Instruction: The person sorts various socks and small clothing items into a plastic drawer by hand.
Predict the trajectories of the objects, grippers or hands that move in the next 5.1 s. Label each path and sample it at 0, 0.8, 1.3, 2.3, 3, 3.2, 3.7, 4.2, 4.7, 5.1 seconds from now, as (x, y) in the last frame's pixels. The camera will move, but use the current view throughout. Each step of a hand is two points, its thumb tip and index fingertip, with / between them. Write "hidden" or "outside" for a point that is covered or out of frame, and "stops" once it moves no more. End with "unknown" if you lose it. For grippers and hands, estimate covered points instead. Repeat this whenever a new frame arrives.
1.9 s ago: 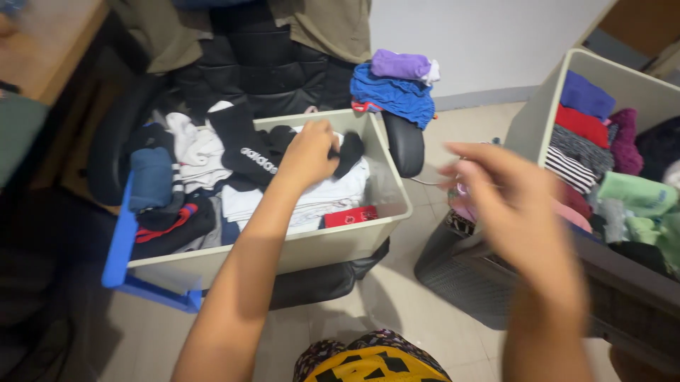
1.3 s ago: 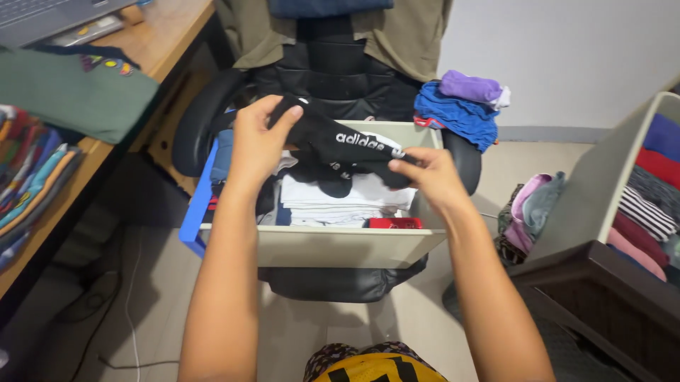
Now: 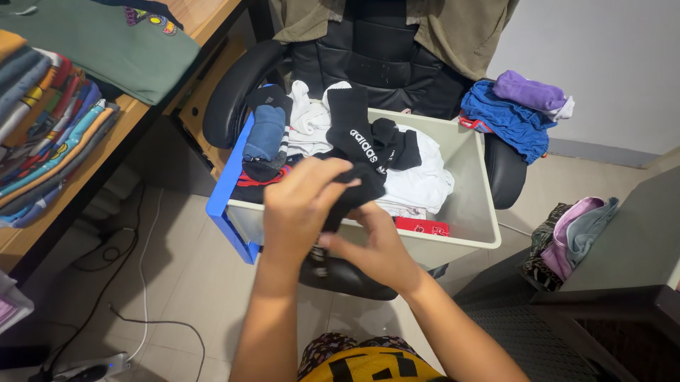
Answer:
black sock with white adidas lettering: (345, 196) (265, 187) (265, 186) (270, 192) (261, 192) (262, 215) (261, 234) (295, 204) (322, 182) (332, 222)
black sock with white adidas lettering: (355, 133) (355, 133) (370, 131) (253, 161) (262, 177) (264, 194) (285, 224) (302, 186) (328, 170) (333, 219)
left hand: (337, 180)/(334, 169) (222, 146)/(200, 149) (199, 142)/(192, 146) (202, 122)/(194, 127) (225, 149)/(217, 135) (214, 175)/(217, 176) (232, 171)/(242, 170) (306, 187)/(231, 136) (321, 212)/(329, 201) (321, 216)/(327, 198)
right hand: (325, 241)/(332, 204) (297, 196)/(311, 179) (369, 120)/(381, 114) (330, 168)/(325, 155) (339, 211)/(329, 199) (320, 219)/(318, 202) (286, 204)/(283, 195) (314, 176)/(311, 150) (333, 162)/(332, 146) (333, 208)/(317, 186)

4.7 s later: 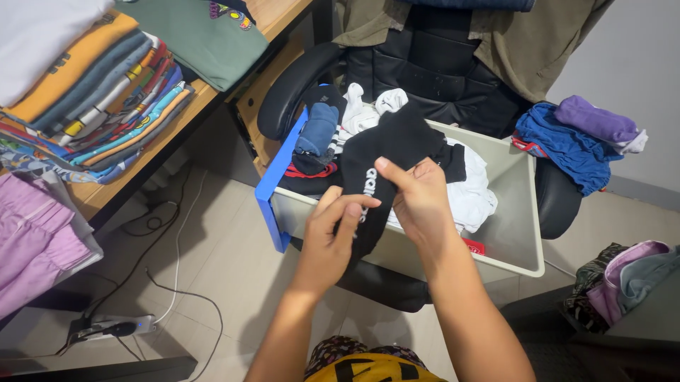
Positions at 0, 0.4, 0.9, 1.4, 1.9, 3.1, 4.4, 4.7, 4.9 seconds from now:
black sock with white adidas lettering: (367, 180) (370, 221) (391, 203) (453, 168) (516, 161) (447, 163) (394, 155) (410, 156) (406, 154)
black sock with white adidas lettering: (374, 170) (372, 218) (391, 199) (453, 164) (518, 157) (448, 159) (395, 151) (410, 152) (407, 150)
small folded black sock pair: (420, 148) (420, 148) (420, 148) (432, 149) (438, 149) (443, 179) (374, 161) (363, 161) (367, 155)
left hand: (362, 209)/(370, 200) (359, 214)/(366, 197) (396, 219)/(383, 168) (425, 171)/(423, 148) (420, 150)/(426, 135) (431, 186)/(448, 168) (378, 179)/(369, 149) (342, 165)/(352, 152) (371, 176)/(352, 166)
right hand: (381, 163)/(380, 147) (375, 207)/(362, 184) (416, 212)/(416, 163) (464, 185)/(463, 166) (515, 171)/(527, 152) (437, 173)/(430, 169) (399, 185)/(409, 146) (407, 181)/(423, 138) (406, 185)/(420, 139)

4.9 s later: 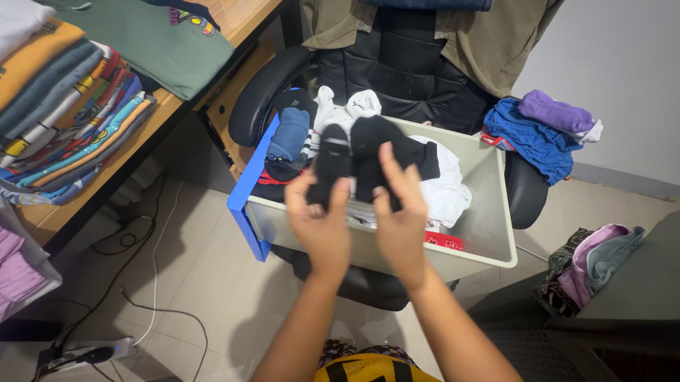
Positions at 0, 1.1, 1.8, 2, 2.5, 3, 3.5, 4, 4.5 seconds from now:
black sock with white adidas lettering: (377, 159) (371, 195) (426, 163) (519, 162) (510, 169) (438, 152) (390, 220) (385, 244) (390, 239)
black sock with white adidas lettering: (377, 155) (371, 192) (426, 160) (522, 159) (512, 166) (438, 149) (390, 218) (385, 242) (391, 237)
small folded black sock pair: (333, 164) (374, 176) (423, 155) (533, 150) (520, 157) (439, 145) (391, 215) (386, 240) (391, 236)
left hand: (344, 183)/(325, 174) (333, 170)/(336, 170) (393, 129)/(392, 125) (422, 149)/(425, 144) (410, 183)/(420, 173) (434, 186)/(427, 133) (376, 228)/(384, 216) (357, 247)/(374, 234) (372, 251)/(381, 234)
right hand: (379, 189)/(389, 144) (384, 189)/(395, 172) (421, 163)/(430, 147) (519, 155)/(536, 146) (512, 168)/(523, 153) (449, 185)/(450, 161) (468, 184)/(467, 172) (465, 187)/(460, 180) (466, 184)/(461, 180)

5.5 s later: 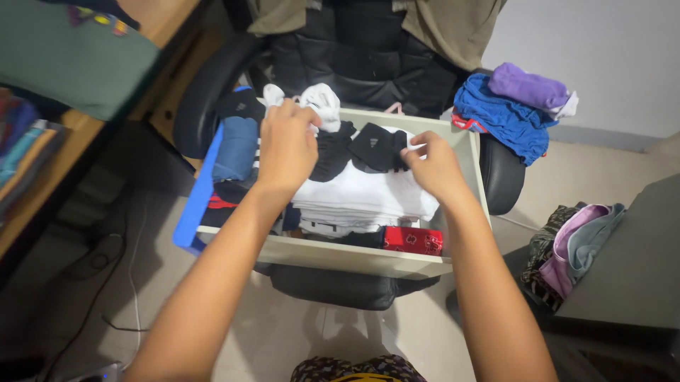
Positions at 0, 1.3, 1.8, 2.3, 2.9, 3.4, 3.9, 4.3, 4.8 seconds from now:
balled white socks: (321, 106) (352, 115) hidden hidden hidden hidden hidden hidden hidden
rolled blue socks: (235, 149) (235, 149) (235, 149) (235, 149) (235, 149) (183, 130) (303, 182) (230, 176) (78, 305)
black sock with white stripes: (246, 111) (246, 111) (246, 111) (246, 111) (246, 111) (216, 146) (373, 156) (386, 151) (352, 158)
left hand: (311, 135)/(319, 127) (330, 112)/(320, 110) (315, 238)/(326, 234) (321, 249)/(322, 246) (317, 185)/(330, 182) (217, 142)/(198, 114) (351, 151)/(345, 109) (271, 148)/(235, 124) (213, 99)/(233, 107)
right hand: (404, 153)/(412, 148) (354, 136)/(343, 129) (371, 146)/(368, 139) (361, 150)/(360, 149) (358, 157)/(360, 158) (385, 152)/(410, 131) (392, 123)/(377, 128) (383, 131)/(382, 126) (355, 145)/(347, 121)

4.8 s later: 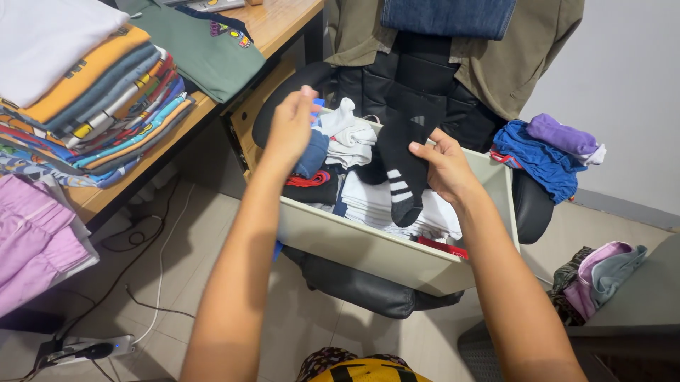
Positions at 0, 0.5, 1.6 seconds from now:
black sock with white stripes: (404, 159) (359, 150) (376, 131)
black sock with grey logo: (419, 171) (426, 179) (385, 147)
left hand: (312, 93)/(318, 105) (341, 114)/(355, 113) (361, 129)/(374, 129)
right hand: (412, 147)/(407, 128) (421, 154)/(422, 152) (370, 165)/(369, 137)

